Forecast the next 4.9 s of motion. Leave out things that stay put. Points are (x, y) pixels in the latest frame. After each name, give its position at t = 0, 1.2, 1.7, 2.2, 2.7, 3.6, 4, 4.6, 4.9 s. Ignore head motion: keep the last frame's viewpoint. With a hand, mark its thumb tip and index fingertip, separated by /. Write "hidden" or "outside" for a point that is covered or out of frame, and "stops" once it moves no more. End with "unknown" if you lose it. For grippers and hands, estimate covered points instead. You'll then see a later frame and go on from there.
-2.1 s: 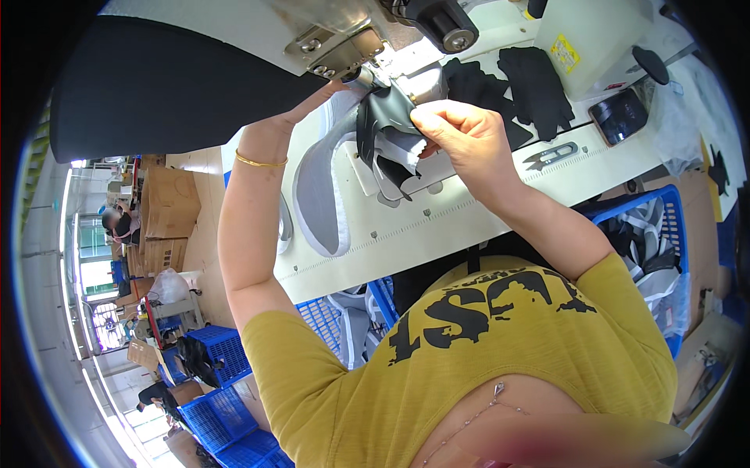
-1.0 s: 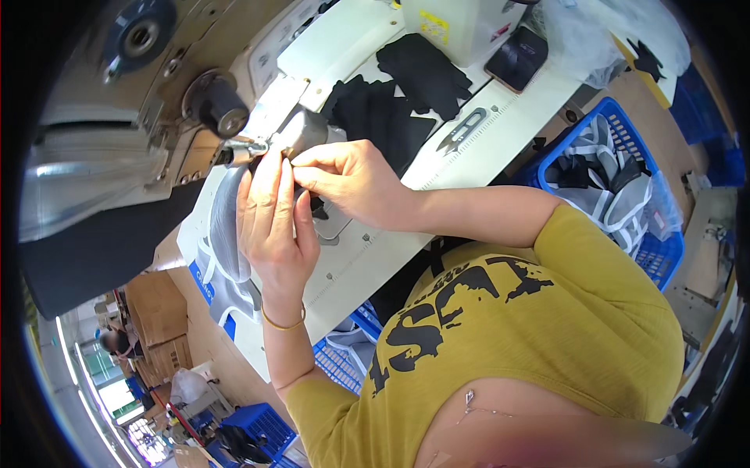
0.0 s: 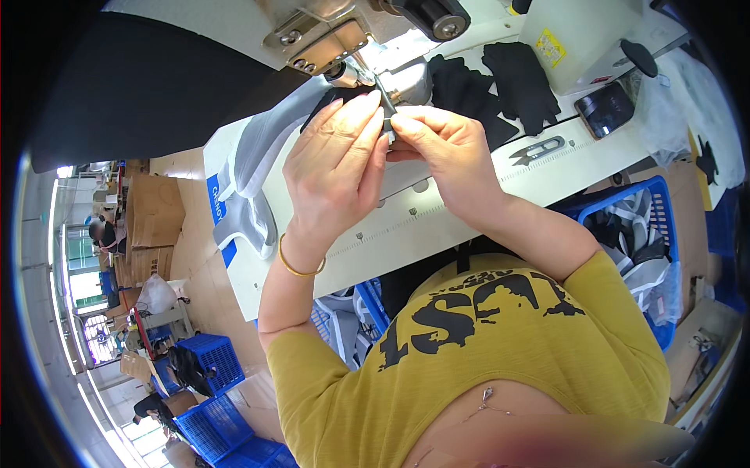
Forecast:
grey and black shoe upper with white trim: (287, 119) (316, 101) (298, 96) (307, 85) (324, 83) (340, 109) (324, 97) (272, 303) (541, 235)
left hand: (382, 135)/(380, 118) (366, 126)/(380, 101) (382, 125)/(382, 107) (367, 120)/(378, 98) (349, 124)/(366, 95) (310, 123)/(292, 82) (305, 109)/(295, 73) (330, 247)/(338, 208) (284, 189)/(258, 181)
right hand: (400, 118)/(377, 117) (384, 121)/(370, 126) (389, 121)/(369, 121) (385, 125)/(366, 119) (375, 138)/(355, 111) (373, 151)/(360, 110) (394, 148)/(380, 111) (404, 224)/(362, 183) (581, 183)/(576, 171)

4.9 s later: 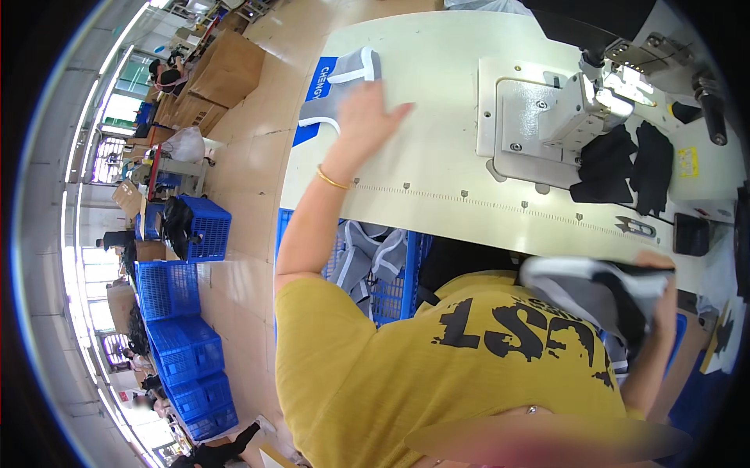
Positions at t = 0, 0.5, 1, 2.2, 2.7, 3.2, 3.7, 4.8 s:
grey and black shoe upper with white trim: (600, 295) (666, 352) stops
grey and black shoe upper with white trim: (343, 84) (353, 109) (499, 181) (543, 216) (543, 214) (548, 217) (557, 223) (585, 240)
black fabric piece: (653, 167) (653, 167) (653, 167) (653, 167) (653, 167) (653, 167) (643, 165) (544, 205)
left hand: (413, 111)/(388, 88) (316, 115)/(317, 112) (439, 190)/(439, 196) (525, 153)/(508, 132) (518, 145)/(505, 151) (515, 146)/(518, 152) (523, 144)/(525, 152) (527, 152)/(544, 159)
right hand: (643, 276)/(646, 265) (631, 303)/(632, 279) (495, 165)/(488, 118) (541, 171)/(541, 177) (531, 208)/(535, 203) (620, 182)/(625, 178) (655, 166)/(665, 160) (569, 180)/(564, 187)

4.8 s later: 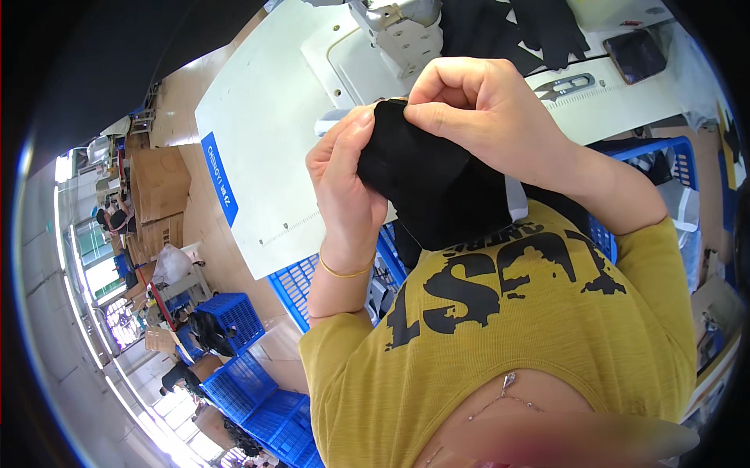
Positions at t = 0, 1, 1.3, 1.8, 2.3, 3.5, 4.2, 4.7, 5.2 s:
grey and black shoe upper with white trim: (439, 193) (442, 188) (440, 190) (438, 184) (385, 154) (371, 129) (397, 127) (404, 136) (403, 133)
black fabric piece: (416, 152) (404, 142) (402, 144) (399, 139) (357, 92) (350, 52) (366, 33) (352, 21) (348, 23)
left hand: (354, 120)/(380, 109) (351, 120)/(360, 108) (347, 121)/(358, 111) (350, 117)/(357, 104) (346, 56)/(347, 48) (346, 14)/outside (367, 76)/(357, 42) (378, 70)/(389, 40) (378, 65)/(393, 48)
right hand: (414, 112)/(421, 120) (446, 127)/(453, 123) (444, 124)/(452, 123) (445, 122)/(453, 123) (418, 105)/(414, 102) (412, 54)/(408, 60) (410, 52)/(407, 60) (415, 69)/(410, 65) (421, 73)/(413, 67)

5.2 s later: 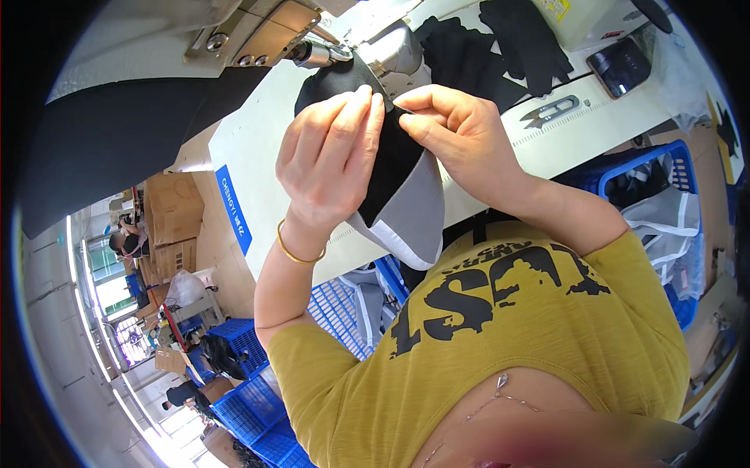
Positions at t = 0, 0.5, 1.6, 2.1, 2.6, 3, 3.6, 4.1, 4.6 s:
grey and black shoe upper with white trim: (393, 175) (388, 179) (378, 149) (380, 139) (358, 138) (332, 170) (389, 201) (389, 178) (368, 189)
black fabric piece: (337, 80) (328, 81) (298, 70) (311, 81) (322, 90) (327, 145) (387, 174) (430, 196) hidden
left hand: (367, 115)/(378, 100) (367, 123)/(373, 102) (347, 99)/(351, 74) (339, 97)/(343, 73) (311, 130)/(309, 112) (288, 168)/(294, 155) (369, 185)/(376, 173) (374, 168)/(376, 163) (347, 169)/(342, 168)
right hand: (405, 120)/(400, 113) (403, 123)/(394, 115) (398, 94)/(389, 97) (392, 80)/(394, 82) (392, 80)/(402, 80) (419, 169)/(407, 145) (405, 190)/(394, 164) (412, 134)/(416, 136) (489, 76)/(500, 70)

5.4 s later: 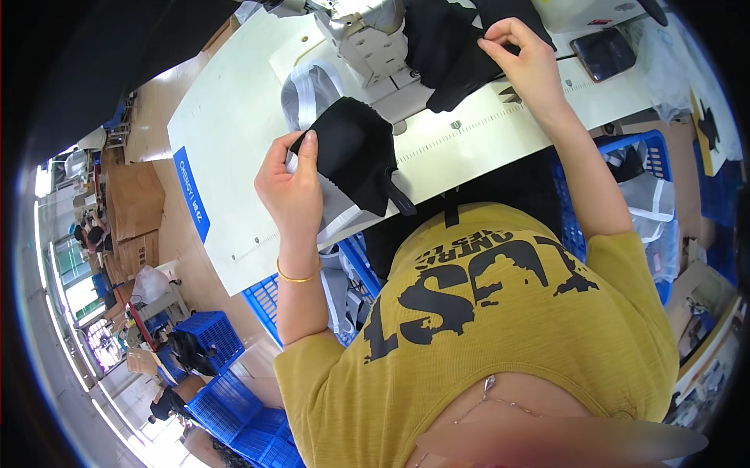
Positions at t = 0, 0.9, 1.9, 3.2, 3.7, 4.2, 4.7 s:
grey and black shoe upper with white trim: (342, 152) (342, 173) (354, 181) (357, 170) (353, 165) (327, 159) (284, 114)
black fabric piece: (466, 64) (356, 185) (364, 188) (371, 165) (365, 162) (344, 167) (309, 84)
left hand: (314, 133)/(308, 135) (326, 138)/(324, 135) (326, 150)/(340, 141) (336, 157)/(334, 153) (336, 156)/(335, 149) (309, 137)/(308, 131) (303, 39)/(301, 27)
right hand: (483, 44)/(489, 37) (348, 149)/(354, 138) (370, 144)/(368, 134) (394, 122)/(400, 117) (387, 119)/(399, 116) (381, 134)/(378, 135) (360, 81)/(356, 88)

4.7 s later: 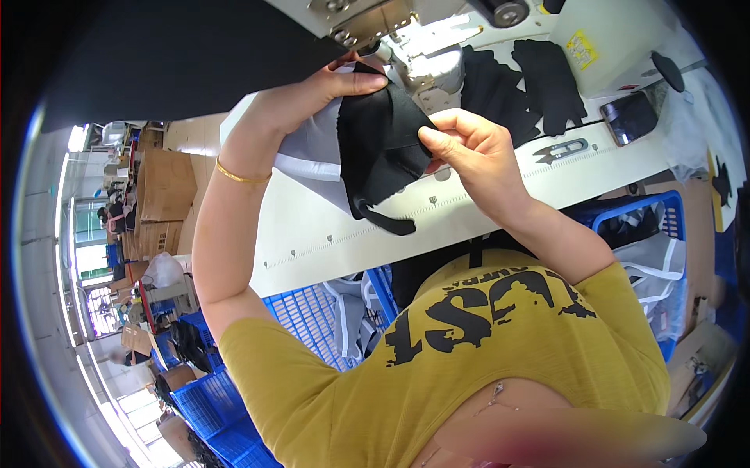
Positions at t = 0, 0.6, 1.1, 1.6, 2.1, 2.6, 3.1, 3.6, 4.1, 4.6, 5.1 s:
grey and black shoe upper with white trim: (352, 146) (356, 135) (348, 130) (365, 107) (338, 78) (333, 88) (326, 87) (314, 85) (333, 66) (371, 86) (345, 94)
black fabric piece: (384, 129) (385, 115) (380, 108) (394, 92) (403, 93) (389, 81) (377, 79) (364, 67) (374, 73) (384, 79) (354, 89)
left hand: (375, 82)/(373, 70) (342, 67)/(341, 52) (315, 45)/(309, 36) (267, 153)/(252, 138) (386, 125)/(391, 99) (409, 132)/(418, 114) (401, 135)/(411, 112) (395, 118)/(407, 92) (384, 100)/(398, 76) (350, 86)/(359, 71) (376, 56)/(373, 46)
right hand: (422, 133)/(416, 137) (429, 111)/(425, 118) (427, 117)/(419, 120) (431, 110)/(423, 112) (416, 120)/(412, 123) (425, 129)/(410, 118) (420, 126)/(405, 115) (418, 108)/(397, 98) (413, 120)/(395, 86) (410, 122)/(394, 84) (395, 149)/(381, 120)

